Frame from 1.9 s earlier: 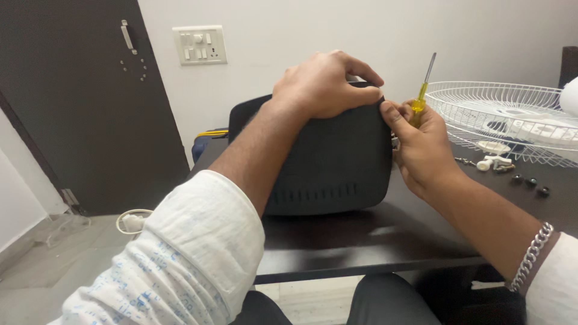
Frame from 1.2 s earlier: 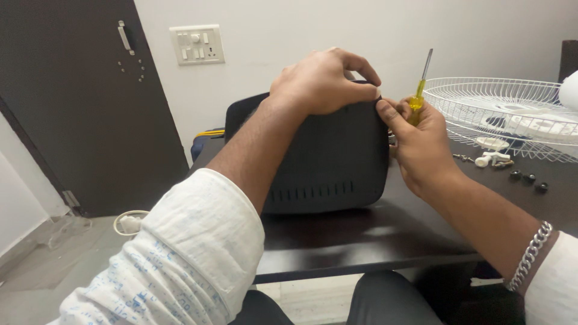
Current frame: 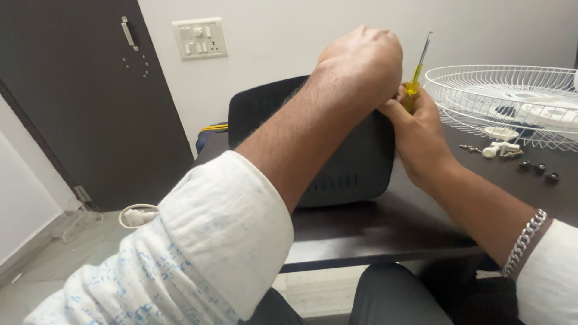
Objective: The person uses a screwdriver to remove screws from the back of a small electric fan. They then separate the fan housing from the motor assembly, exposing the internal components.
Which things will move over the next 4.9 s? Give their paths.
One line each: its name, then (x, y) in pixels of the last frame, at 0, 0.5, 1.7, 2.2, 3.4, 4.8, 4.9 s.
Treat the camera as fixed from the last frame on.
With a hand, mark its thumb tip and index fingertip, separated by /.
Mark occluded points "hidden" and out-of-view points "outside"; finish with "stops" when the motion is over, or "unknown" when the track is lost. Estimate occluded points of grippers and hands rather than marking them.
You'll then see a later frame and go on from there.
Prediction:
black fan base: (330, 149) (333, 135) (341, 144) (339, 138) (342, 137) stops
yellow screwdriver: (414, 83) (425, 73) (317, 66) (322, 64) (326, 62) (329, 58) (324, 87)
black rubber foot with screw: hidden hidden (267, 102) (268, 93) (274, 92) (280, 95) (279, 95)
left hand: (380, 88)/(377, 76) (362, 66)/(357, 67) (265, 108)/(260, 103) (265, 100)/(262, 99) (272, 94)/(267, 79) (287, 102)/(281, 85) (289, 101)/(281, 83)
right hand: (380, 97)/(384, 92) (385, 89)/(406, 87) (298, 94)/(324, 87) (301, 86)/(315, 79) (304, 86)/(313, 78) (342, 69)/(330, 71) (327, 98)/(317, 73)

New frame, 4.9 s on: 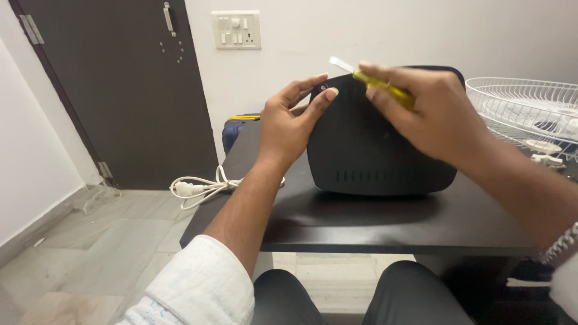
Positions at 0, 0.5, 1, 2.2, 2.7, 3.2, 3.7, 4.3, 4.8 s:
black fan base: (384, 134) (377, 135) stops
yellow screwdriver: (372, 82) (371, 100) (364, 94) (328, 75) (324, 88) (329, 83) (328, 74) (347, 74) (328, 88)
left hand: (332, 94)/(325, 76) (331, 94)/(326, 76) (333, 90)/(327, 74) (316, 91)/(317, 86) (319, 90)/(320, 85) (321, 89)/(317, 76) (320, 89)/(318, 77) (318, 91)/(320, 79) (321, 89)/(320, 74)
right hand: (374, 93)/(366, 68) (368, 104)/(368, 91) (362, 97)/(367, 93) (329, 93)/(323, 64) (333, 91)/(321, 81) (337, 93)/(314, 68) (340, 80)/(324, 47) (336, 97)/(327, 85) (336, 99)/(323, 81)

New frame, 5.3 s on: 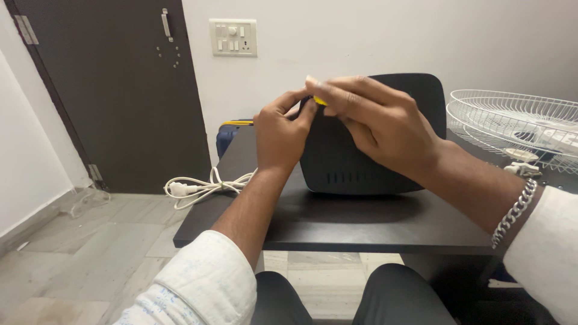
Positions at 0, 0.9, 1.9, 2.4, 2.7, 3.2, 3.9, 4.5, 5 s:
yellow screwdriver: (321, 100) (325, 96) (322, 110) (328, 120) (325, 107) (326, 95) (321, 93) (327, 105) (316, 101)
right hand: (332, 107)/(310, 88) (326, 105)/(315, 81) (313, 116)/(306, 91) (318, 132)/(314, 106) (325, 117)/(314, 85) (330, 101)/(319, 67) (319, 99)/(316, 85) (325, 122)/(323, 93) (312, 112)/(302, 87)

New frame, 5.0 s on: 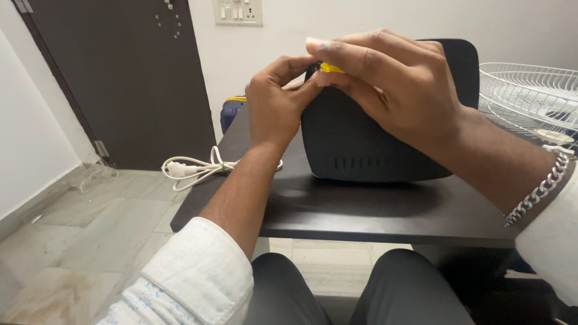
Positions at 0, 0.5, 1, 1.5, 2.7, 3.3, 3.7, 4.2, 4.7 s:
black fan base: (375, 128) (379, 116) (376, 128) (376, 128) (380, 124) (374, 129) (374, 119) (386, 110) (421, 113)
yellow screwdriver: (331, 68) (332, 48) (327, 53) (322, 61) (333, 59) (339, 86) (342, 66) (536, 19) outside
black rubber foot with screw: (315, 68) hidden hidden hidden hidden hidden (311, 66) (306, 66) (295, 66)
left hand: (325, 73)/(317, 58) (322, 71)/(317, 59) (319, 71)/(315, 56) (322, 70)/(317, 59) (322, 73)/(315, 60) (324, 73)/(317, 52) (317, 75)/(310, 54) (318, 68)/(305, 62) (359, 10)/(345, 4)
right hand: (324, 82)/(314, 49) (343, 39)/(338, 23) (330, 65)/(320, 16) (334, 61)/(309, 46) (326, 74)/(331, 44) (319, 102)/(329, 78) (326, 82)/(339, 54) (509, 18)/(509, 26) (573, 145)/outside

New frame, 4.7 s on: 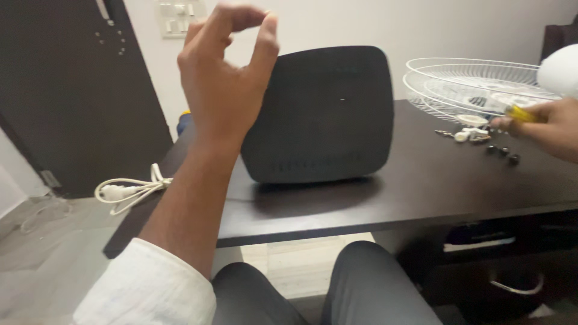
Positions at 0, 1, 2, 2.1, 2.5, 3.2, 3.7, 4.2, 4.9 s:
black fan base: (321, 116) (321, 116) (308, 125) (301, 127) (289, 126) stops
yellow screwdriver: (518, 113) (484, 153) (433, 112) (431, 100) (402, 60) (389, 60) (396, 62) (389, 81) (388, 65)
black rubber foot with screw: (230, 76) (210, 76) stops
black rubber foot with screw: (513, 160) hidden (405, 117) (401, 103) (370, 67) (357, 69) (361, 69) (361, 65) (351, 65)
left hand: (271, 23)/(259, 18) (395, 109)/(388, 106) (348, 72)/(347, 42) (345, 74)/(344, 42) (339, 75)/(339, 45) (343, 76)/(341, 48) (345, 76)/(342, 50) (347, 76)/(345, 46) (356, 78)/(359, 49)
right hand: (495, 126)/(512, 134) (462, 165)/(474, 152) (410, 122)/(407, 121) (405, 103)/(401, 103) (378, 70)/(373, 64) (361, 72)/(360, 71) (363, 73)/(364, 72) (363, 66)/(360, 73) (358, 65)/(359, 82)

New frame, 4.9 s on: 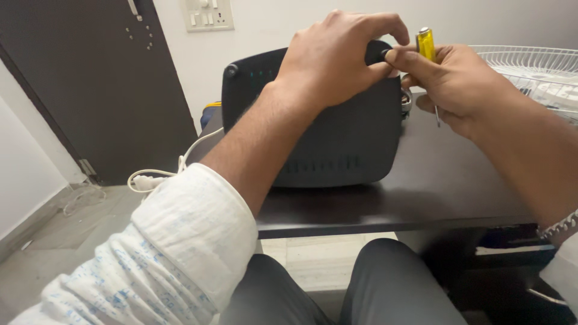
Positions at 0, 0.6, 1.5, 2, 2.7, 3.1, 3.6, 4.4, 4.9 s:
yellow screwdriver: (428, 54) (419, 52) (412, 50) (471, 21) (468, 55) (450, 67) (443, 59) (434, 25) (421, 43)
left hand: (392, 69)/(397, 36) (385, 71)/(393, 47) (383, 65)/(390, 47) (387, 67)/(389, 47) (385, 65)/(385, 47) (383, 63)/(384, 48) (385, 61)/(380, 47) (396, 55)/(389, 47) (393, 56)/(388, 49)
right hand: (394, 55)/(394, 74) (392, 54)/(389, 73) (396, 60)/(400, 64) (446, 29)/(429, 21) (444, 48)/(452, 55) (421, 62)/(428, 57) (405, 61)/(415, 49) (419, 36)/outside (421, 42)/(420, 15)

